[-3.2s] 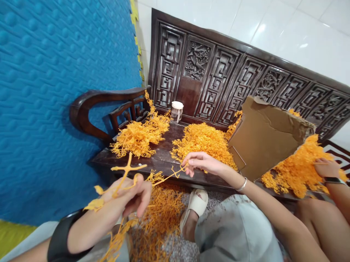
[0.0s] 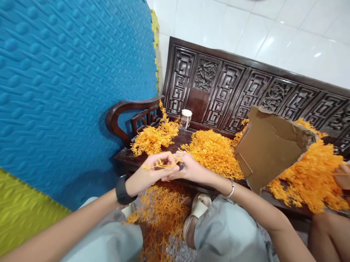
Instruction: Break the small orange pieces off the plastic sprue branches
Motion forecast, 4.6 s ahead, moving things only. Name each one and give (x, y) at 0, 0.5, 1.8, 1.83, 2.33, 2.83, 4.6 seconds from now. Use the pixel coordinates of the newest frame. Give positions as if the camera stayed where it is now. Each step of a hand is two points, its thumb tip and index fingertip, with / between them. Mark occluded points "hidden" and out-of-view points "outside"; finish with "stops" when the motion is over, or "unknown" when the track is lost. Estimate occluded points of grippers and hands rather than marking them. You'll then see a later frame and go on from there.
orange plastic sprue branch: (159, 169) (177, 152) (159, 157) (159, 157) (157, 155) (156, 161) (166, 164)
left hand: (179, 167)/(171, 171) (168, 156)/(164, 153) (165, 150)/(165, 157) (164, 150)/(165, 157) (165, 156)/(163, 163) (164, 158)/(161, 167) (170, 169)/(166, 180)
right hand: (163, 181)/(171, 174) (180, 146)/(177, 146) (189, 147)/(185, 140) (190, 146)/(184, 142) (191, 149)/(190, 151) (179, 175)/(177, 161) (225, 145)/(226, 145)

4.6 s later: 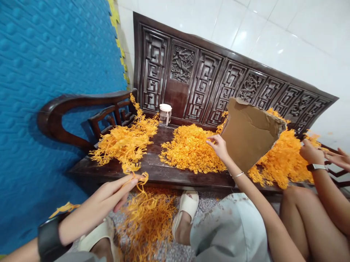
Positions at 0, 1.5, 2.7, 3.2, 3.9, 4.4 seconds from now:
orange plastic sprue branch: (134, 175) (129, 168) (124, 169) (124, 162) (126, 159) (134, 165)
left hand: (140, 181)/(137, 194) (128, 155)/(121, 175) (125, 165)/(132, 168) (124, 158)/(130, 165) (124, 153)/(123, 164) (136, 168)/(141, 169)
right hand: (207, 140)/(208, 140) (169, 171)/(163, 163) (206, 137)/(207, 138) (201, 135)/(200, 134) (161, 180)/(159, 176) (179, 161)/(185, 160)

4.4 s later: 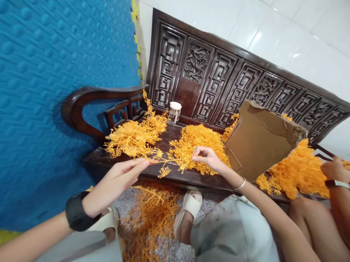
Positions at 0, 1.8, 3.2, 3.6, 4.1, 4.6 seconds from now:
orange plastic sprue branch: (149, 160) (140, 156) (148, 158) (132, 158) (132, 157) (133, 152)
left hand: (152, 163)/(156, 165) (139, 154)/(140, 160) unknown
right hand: (191, 160)/(197, 159) (205, 134)/(205, 133) (194, 149)/(195, 149) (216, 139)/(218, 139) (210, 138)/(211, 138) (191, 144)/(191, 141)

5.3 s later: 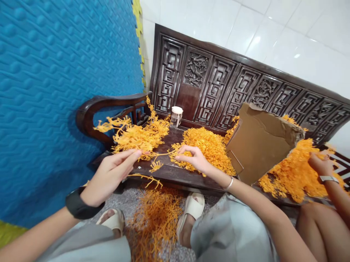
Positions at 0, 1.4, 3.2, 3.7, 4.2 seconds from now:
orange plastic sprue branch: (142, 154) (126, 161) hidden hidden (139, 175)
left hand: (142, 154)/(147, 155) (127, 163)/(133, 162) unknown
right hand: (177, 158)/(181, 158) (206, 137)/(207, 137) (218, 160)/(215, 165) (214, 141)/(211, 141) (215, 141)/(212, 140)

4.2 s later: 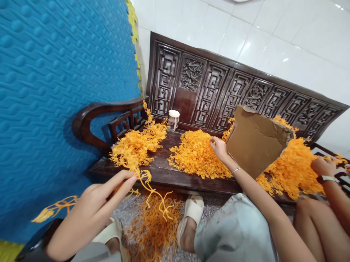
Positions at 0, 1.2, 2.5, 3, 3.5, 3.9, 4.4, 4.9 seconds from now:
orange plastic sprue branch: (139, 180) (151, 180) hidden hidden hidden (153, 196) (154, 205) (156, 205)
left hand: (126, 186)/(137, 179) (148, 173)/(150, 177) unknown
right hand: (212, 143)/(209, 142) (172, 174)/(177, 176) (215, 147)/(214, 149) (209, 141)/(210, 143) (209, 141)/(208, 141) (190, 147)/(187, 144) (169, 192)/(163, 184) (171, 186)/(169, 185)

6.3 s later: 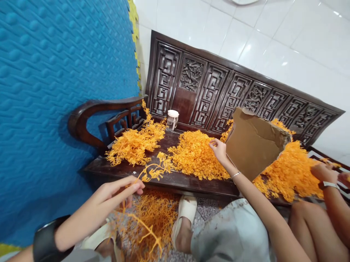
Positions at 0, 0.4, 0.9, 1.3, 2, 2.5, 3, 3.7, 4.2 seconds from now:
orange plastic sprue branch: hidden (147, 186) (153, 188) (157, 185) (155, 193) (139, 181) (139, 179) (133, 180) (154, 181)
right hand: (211, 144)/(210, 144) (207, 144)/(208, 142) (185, 151)/(177, 151) (188, 164)/(189, 166) (207, 143)/(207, 146) (210, 145)/(211, 144) (204, 140)/(202, 139) (200, 150)/(197, 151) (225, 219)/(220, 218)

